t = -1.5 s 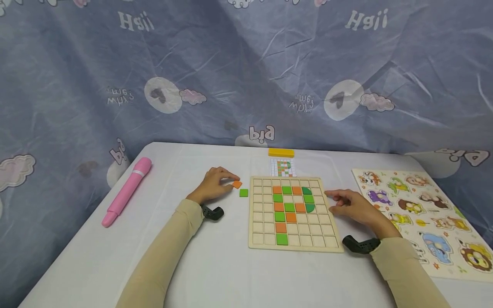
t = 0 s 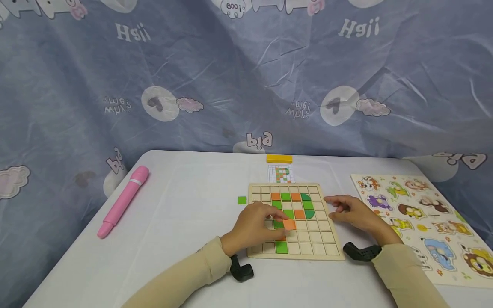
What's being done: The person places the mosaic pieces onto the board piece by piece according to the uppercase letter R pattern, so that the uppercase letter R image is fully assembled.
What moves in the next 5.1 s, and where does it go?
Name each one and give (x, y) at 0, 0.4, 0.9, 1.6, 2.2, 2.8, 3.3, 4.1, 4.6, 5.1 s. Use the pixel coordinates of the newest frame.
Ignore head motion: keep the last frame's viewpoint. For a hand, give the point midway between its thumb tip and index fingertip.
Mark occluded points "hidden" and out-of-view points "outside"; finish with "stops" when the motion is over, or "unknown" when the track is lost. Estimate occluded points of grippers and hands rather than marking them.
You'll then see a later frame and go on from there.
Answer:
orange square mosaic tile: (290, 225) (311, 240) (319, 246) stops
green square mosaic tile: (242, 200) (242, 200) (242, 200) (242, 200) (242, 200) (242, 200) (242, 200) (242, 197) (248, 195) (271, 207)
left hand: (292, 227) (313, 241) (321, 247) (322, 250) (311, 234) (266, 196) (248, 188) (244, 198) (250, 198) (275, 209)

